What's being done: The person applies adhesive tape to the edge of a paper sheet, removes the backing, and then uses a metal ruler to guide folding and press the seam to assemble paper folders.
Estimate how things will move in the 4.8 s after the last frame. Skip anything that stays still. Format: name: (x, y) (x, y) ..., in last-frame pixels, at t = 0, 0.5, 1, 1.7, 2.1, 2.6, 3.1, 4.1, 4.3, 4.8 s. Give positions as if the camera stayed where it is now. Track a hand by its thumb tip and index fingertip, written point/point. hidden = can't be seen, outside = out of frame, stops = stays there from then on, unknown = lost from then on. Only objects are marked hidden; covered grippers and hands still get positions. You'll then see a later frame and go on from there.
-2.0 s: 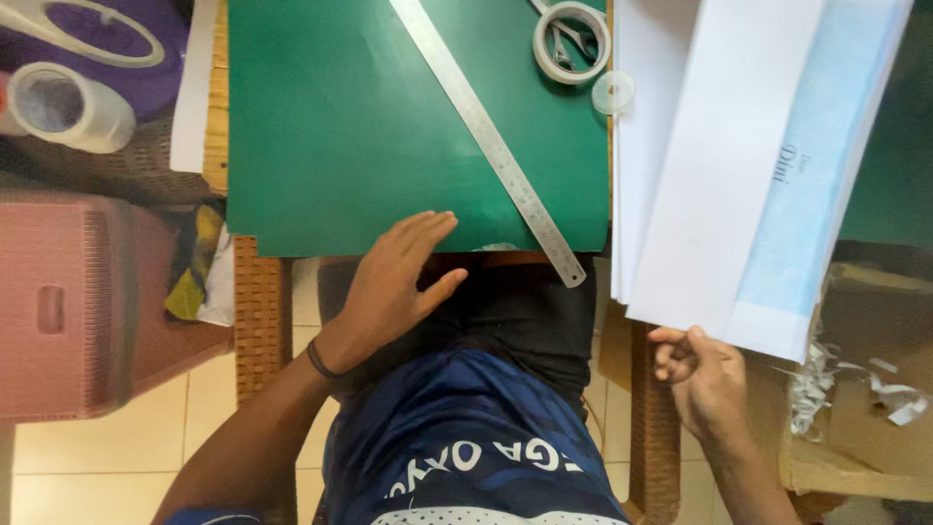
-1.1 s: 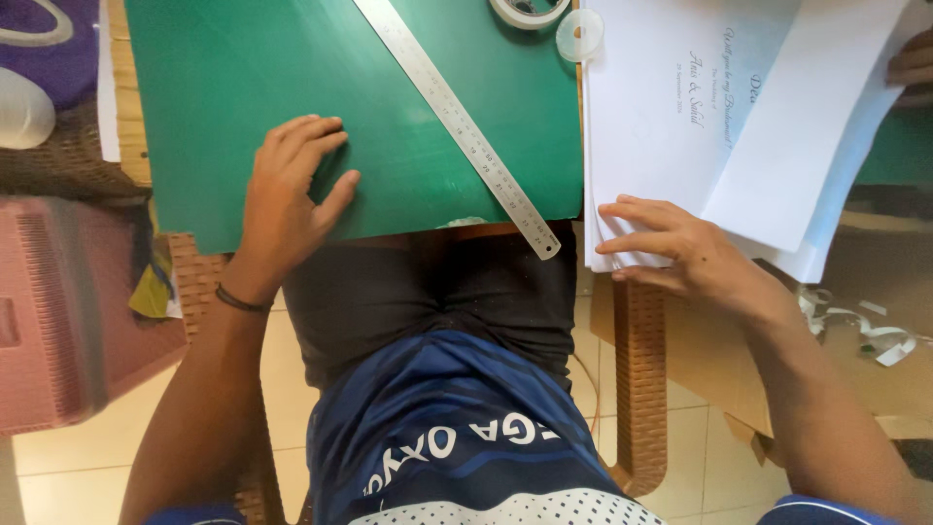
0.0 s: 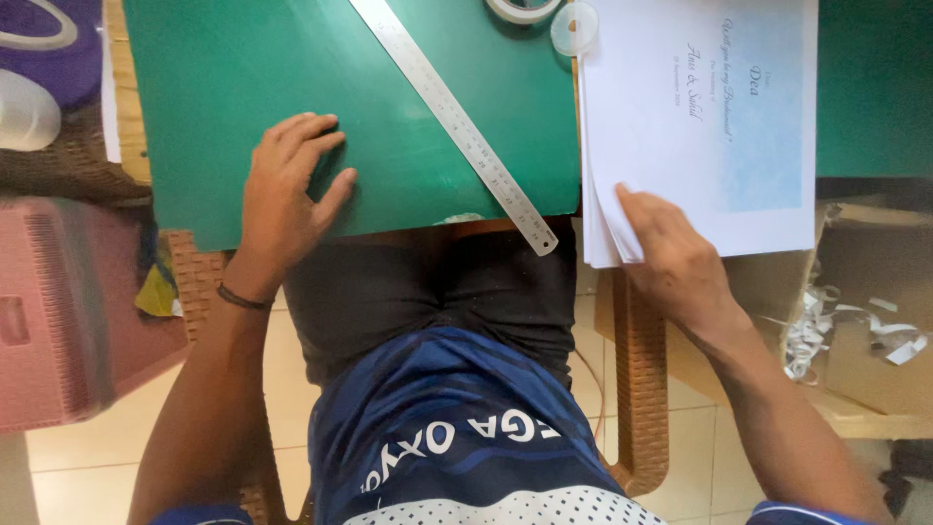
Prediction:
white and blue paper sheet printed Dea: (700, 109) (626, 105) hidden hidden hidden hidden hidden hidden hidden hidden
white and blue paper sheet printed Dea: hidden hidden (206, 246) (252, 196) (252, 196) (252, 196) (252, 196) (252, 196) (252, 196) (223, 224)
thin white double-sided tape roll: (522, 6) (522, 6) outside (444, 236) (447, 258) (486, 290) (486, 289) (483, 280) (484, 280) (450, 269)
left hand: (348, 175)/(339, 139) (391, 256)/(437, 178) (22, 308)/(21, 293) (68, 193)/outside (383, 76)/(382, 79) outside/(291, 1) outside/(287, 6) (419, 198)/(426, 172) (471, 285)/(476, 238) (461, 234)/(456, 225)
right hand: (639, 247)/(621, 197) (501, 265)/(471, 269) (508, 3)/outside (473, 287)/(466, 269) (466, 316)/(464, 269) (489, 291)/(482, 273) (489, 287)/(481, 274) (483, 294)/(473, 272) (489, 285)/(477, 252) (526, 30)/outside

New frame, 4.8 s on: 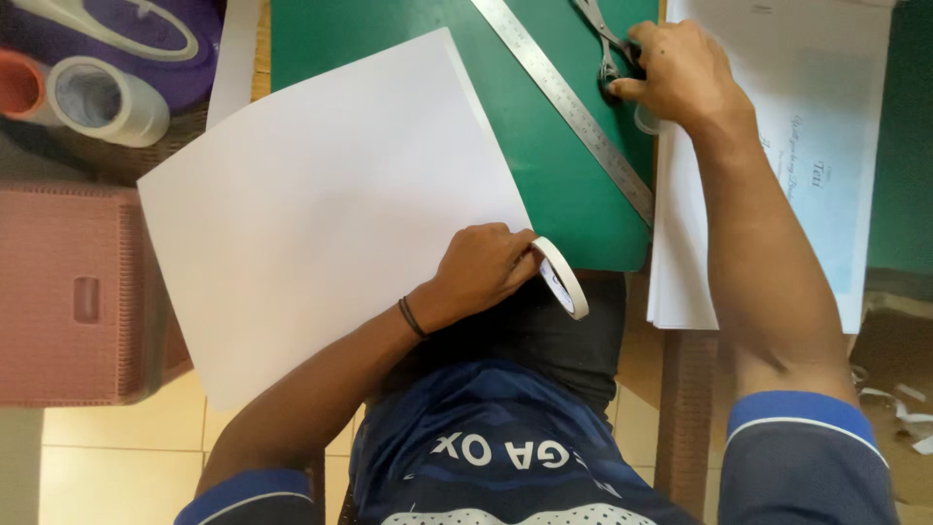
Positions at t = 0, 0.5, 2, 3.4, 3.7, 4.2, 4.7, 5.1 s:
white and blue paper sheet printed Dea: (332, 211) (315, 216) (329, 220) (364, 193) stops
thin white double-sided tape roll: (560, 277) (555, 265) (554, 268) (561, 296) (574, 297) (574, 294) (566, 282) (596, 283)
black-handled scissors: (609, 41) (599, 185) (612, 39) stops
left hand: (539, 253)/(533, 245) (541, 245)/(526, 238) (527, 286)/(548, 251) (425, 19)/(427, 30) (442, 26)/(437, 31) (434, 17)/(422, 9) (454, 43)/(454, 11) (551, 283)/(552, 250)
right hand: (616, 87)/(636, 49) (632, 209)/(603, 160) (535, 302)/(536, 278) (550, 319)/(555, 278) (560, 301)/(551, 280) (560, 298)/(550, 280) (553, 295)/(545, 265) (574, 280)/(572, 255)

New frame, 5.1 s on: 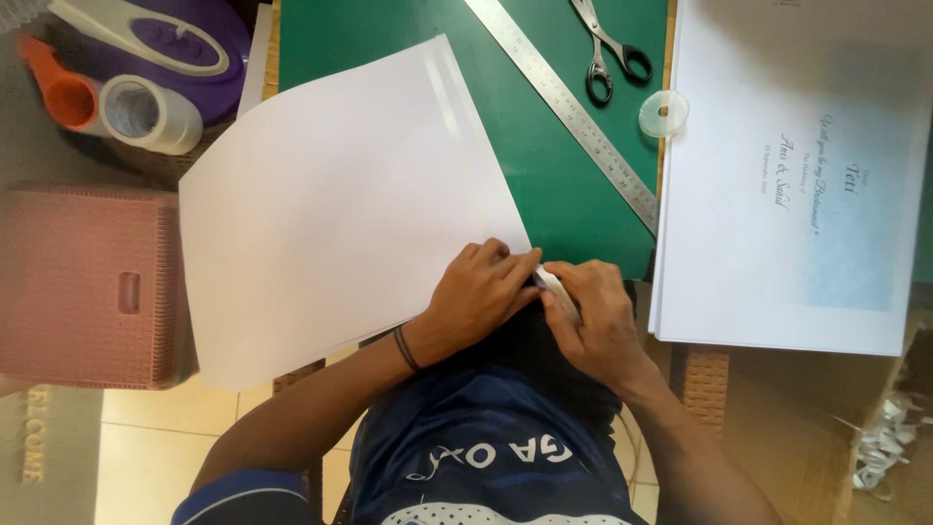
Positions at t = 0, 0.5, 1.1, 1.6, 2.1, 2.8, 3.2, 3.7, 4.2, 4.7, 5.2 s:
white and blue paper sheet printed Dea: (347, 209) (332, 217) (315, 216) (328, 221) (321, 222) (305, 132) (358, 151) (487, 211) (523, 243) (523, 330) (452, 240)
thin white double-sided tape roll: (558, 296) (534, 278) (546, 245) (537, 275) (586, 40) (607, 24) stops
black-handled scissors: (604, 41) (584, 63) (579, 236) (593, 53) (584, 17) stops
left hand: (534, 295)/(534, 261) (515, 256)/(515, 240) (515, 226)/(499, 232) (515, 250)/(518, 236) (500, 257)/(467, 177) (174, 223)/(192, 200) (242, 304)/(266, 310) (184, 277)/(147, 213) (304, 243)/(218, 209) (174, 370)/(138, 341) (273, 49)/(276, 76)
right hand: (549, 292)/(548, 266) (603, 104)/(614, 63) (620, 234)/(591, 217) (599, 86)/(610, 54) (554, 97)/(560, 88) (557, 163)/(557, 128) (499, 307)/(477, 311) (627, 198)/(641, 143) (771, 269)/(781, 218) (911, 314)/(892, 265) (481, 22)/(504, 37)

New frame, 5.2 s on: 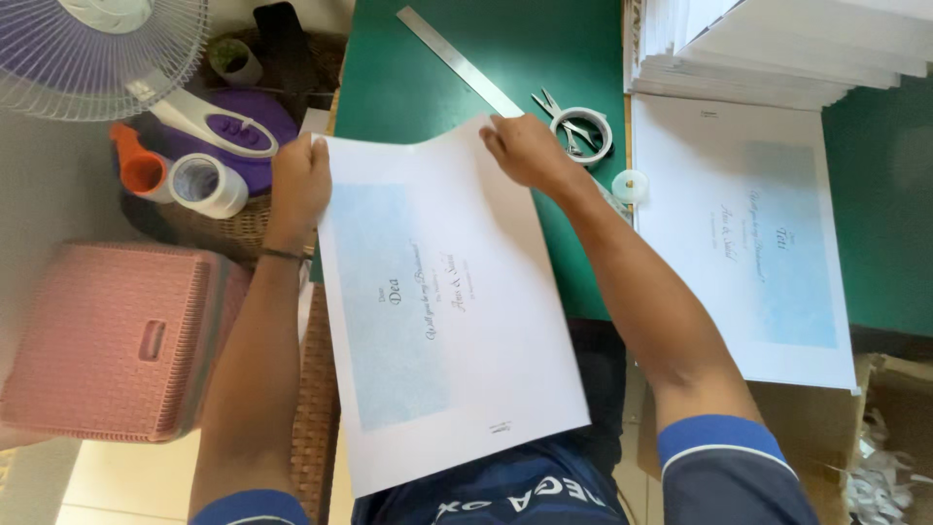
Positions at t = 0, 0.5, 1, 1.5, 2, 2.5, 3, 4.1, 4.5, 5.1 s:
white and blue paper sheet printed Dea: (449, 299) (455, 291) (467, 288) (455, 285) (456, 287) (460, 276) (457, 276) (456, 280) (456, 280) (449, 278)
left hand: (322, 137)/(319, 157) (351, 149)/(347, 142) (391, 169)/(393, 159) (361, 191)/(337, 163) (358, 201)/(337, 176) (379, 200)/(342, 171) (388, 198)/(343, 174) stops
right hand: (481, 126)/(497, 138) (403, 143)/(402, 144) (404, 175)/(407, 165) (507, 147)/(516, 152) (353, 171)/(340, 159) (341, 154)/(345, 146) (342, 151)/(350, 141) (346, 157)/(347, 144) (342, 156)/(345, 145) (343, 154)/(341, 150)

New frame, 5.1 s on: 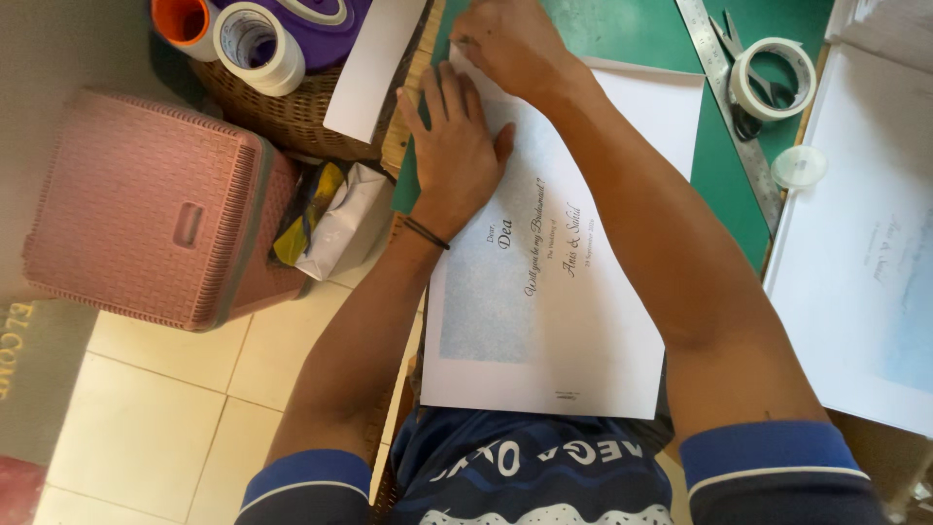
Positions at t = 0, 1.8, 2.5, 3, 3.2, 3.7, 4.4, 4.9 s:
white and blue paper sheet printed Dea: hidden hidden hidden hidden hidden (571, 132) (562, 243) (561, 249)
white and blue paper sheet printed Dea: (554, 236) (532, 238) (537, 251) (535, 250) (543, 253) hidden hidden hidden
left hand: (509, 124)/(460, 76) (505, 120)/(486, 75) (502, 116)/(493, 71) (502, 121)/(459, 67) (494, 113)/(448, 65) (433, 85)/(445, 68) (459, 111)/(454, 89) (466, 113)/(459, 101)
right hand: (465, 47)/(466, 40) outside (565, 105)/(571, 98) (534, 179)/(560, 124) (550, 153)/(574, 70) (589, 266)/(561, 245) (651, 49)/outside (549, 59)/(553, 67)

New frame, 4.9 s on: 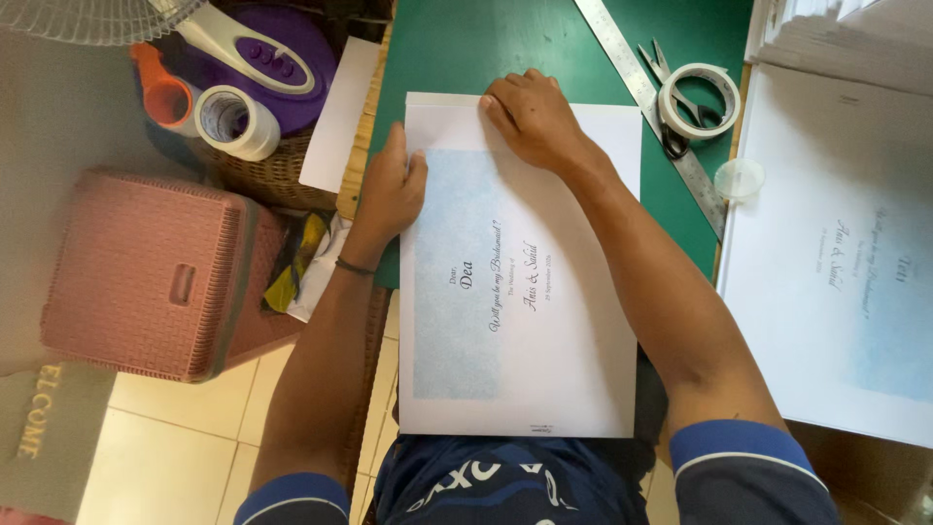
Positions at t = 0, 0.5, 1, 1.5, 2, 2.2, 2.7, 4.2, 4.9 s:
white and blue paper sheet printed Dea: (520, 267) (516, 267) (528, 248) (520, 263) (513, 266) (515, 262) (517, 255) (514, 261) (514, 264)
left hand: (420, 153)/(414, 143) (474, 115)/(470, 102) (456, 131)/(442, 93) (436, 151)/(410, 114) (433, 160)/(406, 119) (436, 160)/(404, 119) (438, 157)/(402, 118) stops
right hand: (488, 101)/(494, 107) (498, 121)/(487, 106) (521, 114)/(532, 110) (565, 133)/(592, 121) (419, 107)/(418, 101) (414, 84)/(418, 79) (411, 86)/(416, 66) (424, 94)/(424, 93) (422, 86)/(421, 78)

